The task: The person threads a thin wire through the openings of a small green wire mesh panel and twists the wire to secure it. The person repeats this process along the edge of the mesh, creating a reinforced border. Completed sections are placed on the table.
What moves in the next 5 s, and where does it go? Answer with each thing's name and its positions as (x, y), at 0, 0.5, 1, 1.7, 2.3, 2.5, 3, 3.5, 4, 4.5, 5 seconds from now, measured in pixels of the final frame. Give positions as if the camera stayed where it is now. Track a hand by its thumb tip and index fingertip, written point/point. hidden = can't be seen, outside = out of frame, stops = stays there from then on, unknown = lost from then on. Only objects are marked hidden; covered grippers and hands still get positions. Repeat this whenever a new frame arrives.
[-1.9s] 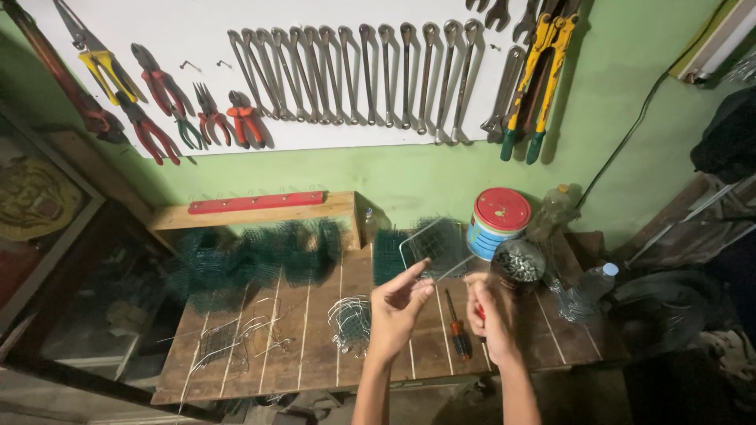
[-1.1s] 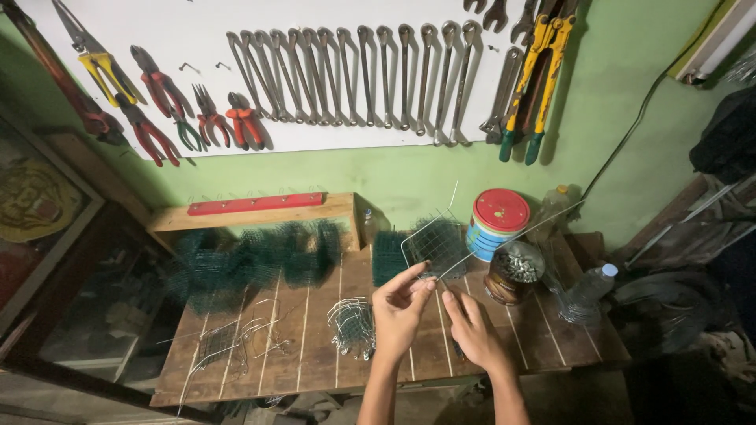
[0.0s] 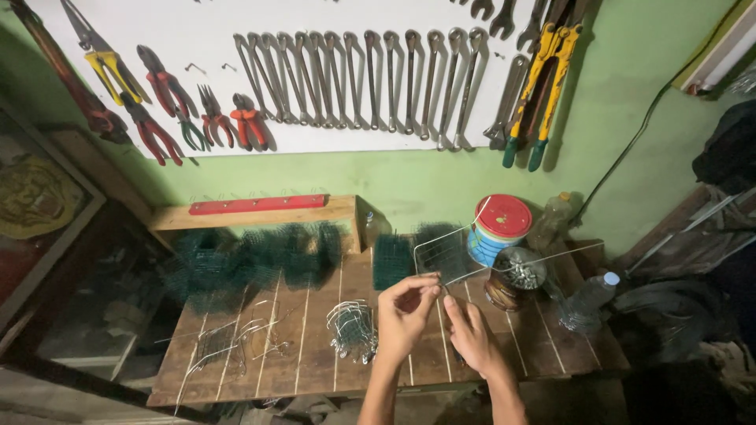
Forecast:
wire mesh panel with bent wire frame: (450, 256) (454, 267) (459, 270) (463, 273) (455, 261) (448, 256) (446, 261) (448, 271) (440, 253) (438, 257) (427, 252)
red-handled pliers: (450, 302) (449, 304) (450, 300) (472, 309) (464, 309) (458, 306) (451, 304) (444, 297) (450, 298) (442, 289) (432, 292)
left hand: (435, 290)/(437, 281) (434, 290)/(440, 280) (433, 289)/(440, 278) (445, 300)/(450, 284) (441, 299)/(441, 278) (437, 296)/(434, 275) (434, 297)/(432, 282) (431, 297)/(433, 281) (425, 289)/(421, 268) (410, 285)/(413, 268) (401, 286)/(402, 267)
right hand: (450, 299)/(440, 314) (453, 294)/(448, 319) (451, 293)/(439, 310) (456, 309)/(468, 288) (452, 302)/(450, 295) (448, 299)/(449, 305) (447, 302)/(441, 306) (447, 299)/(434, 308) (436, 297)/(444, 287) (423, 293)/(433, 273) (415, 291)/(429, 273)

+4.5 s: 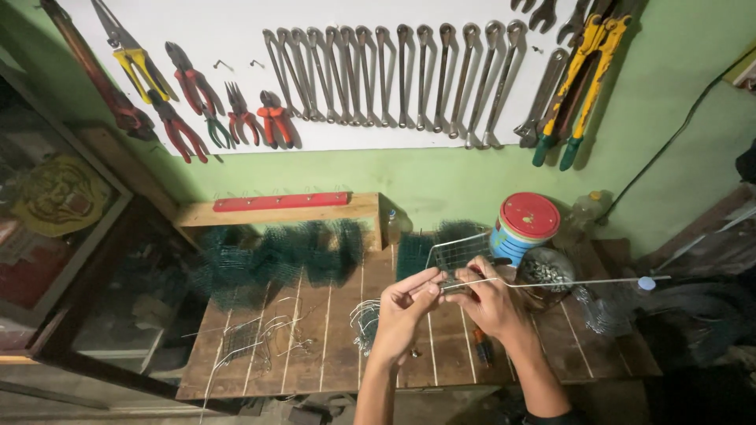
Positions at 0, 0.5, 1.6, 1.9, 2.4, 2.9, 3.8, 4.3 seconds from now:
wire mesh panel with bent wire frame: (463, 259) (451, 254) (414, 256) (414, 255) (407, 248) (425, 236) (422, 252) (426, 252)
red-handled pliers: (467, 292) (455, 295) (422, 299) (420, 298) (413, 297) (494, 288) (489, 301) (441, 304)
left hand: (434, 288)/(437, 270) (425, 289)/(425, 269) (393, 299)/(389, 277) (390, 293)/(387, 273) (388, 288)/(384, 268) (405, 279)/(403, 257) (398, 285)/(398, 271) (398, 290)/(401, 272)
right hand: (447, 296)/(457, 275) (438, 294)/(452, 274) (403, 298)/(420, 286) (402, 294)/(418, 274) (396, 291)/(403, 287) (485, 269)/(472, 258) (476, 283)/(464, 280) (431, 302)/(434, 290)

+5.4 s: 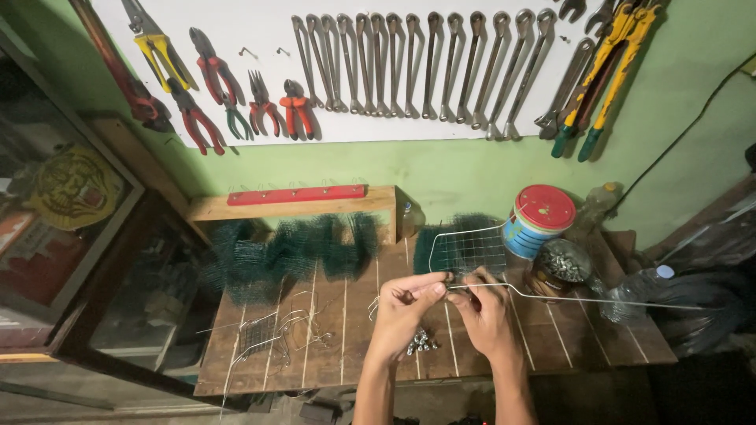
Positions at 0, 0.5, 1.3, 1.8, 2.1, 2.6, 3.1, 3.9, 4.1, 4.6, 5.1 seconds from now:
wire mesh panel with bent wire frame: (468, 253) (462, 251) (457, 248) (444, 248) (442, 249) (435, 251) (436, 253) (434, 260) (433, 261) (440, 256) (433, 251)
red-handled pliers: (469, 296) (461, 299) (462, 295) (490, 304) (506, 299) (500, 301) (501, 301) (499, 307) (500, 310) (509, 304) (470, 304)
left hand: (441, 289)/(446, 276) (440, 292)/(442, 277) (436, 285)/(436, 268) (426, 281)/(419, 263) (421, 278)/(419, 261) (439, 291)/(433, 259) (436, 291)/(433, 259) (434, 287)/(427, 267) (433, 284)/(426, 269) (436, 283)/(438, 265) (433, 278)/(430, 256)
right hand: (448, 291)/(461, 284) (447, 293)/(450, 299) (448, 294)/(448, 296) (468, 297)/(468, 297) (493, 282)/(480, 286) (481, 284)/(469, 287) (482, 284)/(469, 288) (477, 290)/(467, 304) (478, 291)/(477, 319) (489, 285)/(476, 291) (458, 295)/(453, 289)

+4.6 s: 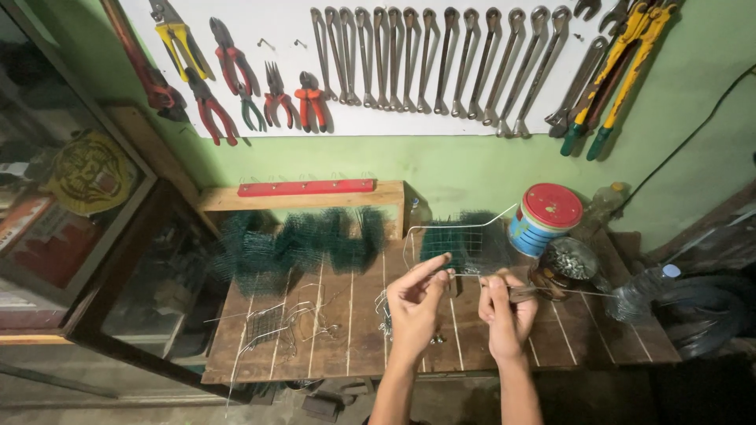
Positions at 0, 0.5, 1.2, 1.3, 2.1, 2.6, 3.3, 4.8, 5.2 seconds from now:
red-handled pliers: (515, 297) (475, 299) (452, 293) (452, 292) (458, 291) (461, 292) (480, 291) (466, 290) (455, 290)
left hand: (444, 275)/(446, 258) (440, 271)/(438, 249) (434, 271)/(432, 254) (436, 272)/(433, 254) (443, 279)/(447, 266) (442, 278)/(443, 263) (446, 290)/(452, 266) (445, 277)/(440, 253) (443, 275)/(440, 261)
right hand: (496, 279)/(482, 285) (464, 289)/(458, 283) (451, 288)/(437, 289) (452, 286)/(436, 286) (459, 286)/(445, 305) (457, 292)/(464, 298) (461, 293)/(474, 279) (461, 284)/(456, 290) (456, 291)/(456, 297)

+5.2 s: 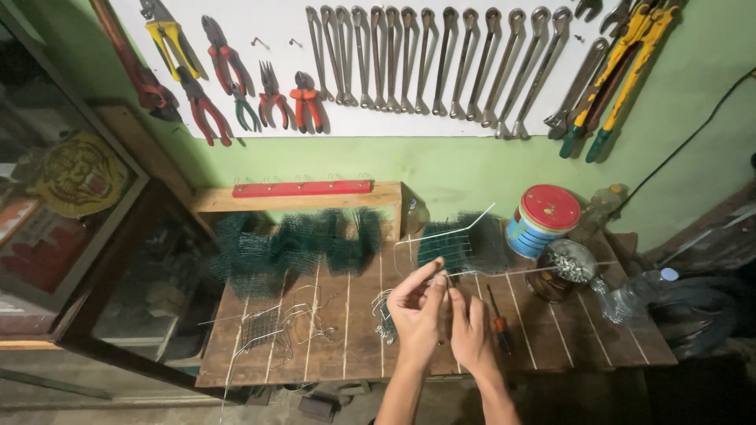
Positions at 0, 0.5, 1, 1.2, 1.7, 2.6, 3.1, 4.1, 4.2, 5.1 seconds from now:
wire mesh panel with bent wire frame: (442, 253) (434, 255) (445, 261) (446, 261) (449, 258) (446, 254) (471, 254) (508, 276) (509, 286) (535, 313)
red-handled pliers: (455, 293) (455, 299) (475, 287) (474, 287) (477, 293) (478, 299) (543, 292) (579, 300) (584, 301) (565, 308)
left hand: (443, 279)/(440, 265) (435, 281)/(431, 263) (437, 293)/(439, 268) (438, 295)/(441, 268) (444, 291)/(444, 266) (450, 286)/(443, 263) (480, 290)/(471, 264) (496, 282)/(481, 254) (498, 281)/(485, 255) (511, 296)/(505, 287)
right hand: (455, 294)/(456, 300) (450, 295)/(456, 284) (450, 302)/(462, 279) (454, 303)/(467, 277) (455, 296)/(471, 282) (462, 294)/(474, 292) (524, 279)/(516, 291) (561, 286)/(558, 302) (563, 291)/(562, 306) (540, 302)/(549, 313)

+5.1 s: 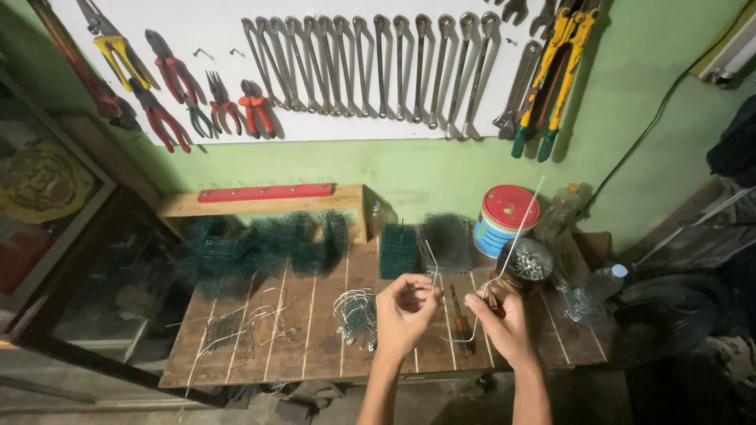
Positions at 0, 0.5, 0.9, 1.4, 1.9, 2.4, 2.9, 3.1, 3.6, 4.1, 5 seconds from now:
wire mesh panel with bent wire frame: (462, 309) (464, 310) (468, 302) (471, 302) (472, 303) (452, 250) (445, 247) stops
red-handled pliers: (494, 305) (502, 301) (508, 295) (510, 292) (512, 290) (514, 287) (472, 302) stops
left hand: (437, 293)/(432, 284) (439, 296)/(414, 277) (447, 299)/(421, 262) (448, 299)/(444, 259) (447, 305)/(450, 271) (433, 273)/(429, 261) (432, 272)/(426, 270) (432, 274)/(426, 272) (434, 280)/(432, 265) (430, 273)/(434, 260) (437, 281)/(436, 262)
right hand: (471, 299)/(479, 310) (479, 291)/(488, 308) (487, 284)/(504, 305) (488, 283)/(503, 301) (489, 283)/(499, 298) (489, 274)/(498, 263) (447, 292)/(452, 275) (444, 293)/(449, 279) (453, 290)/(453, 278) (449, 293)/(452, 282) (452, 292)/(457, 285)

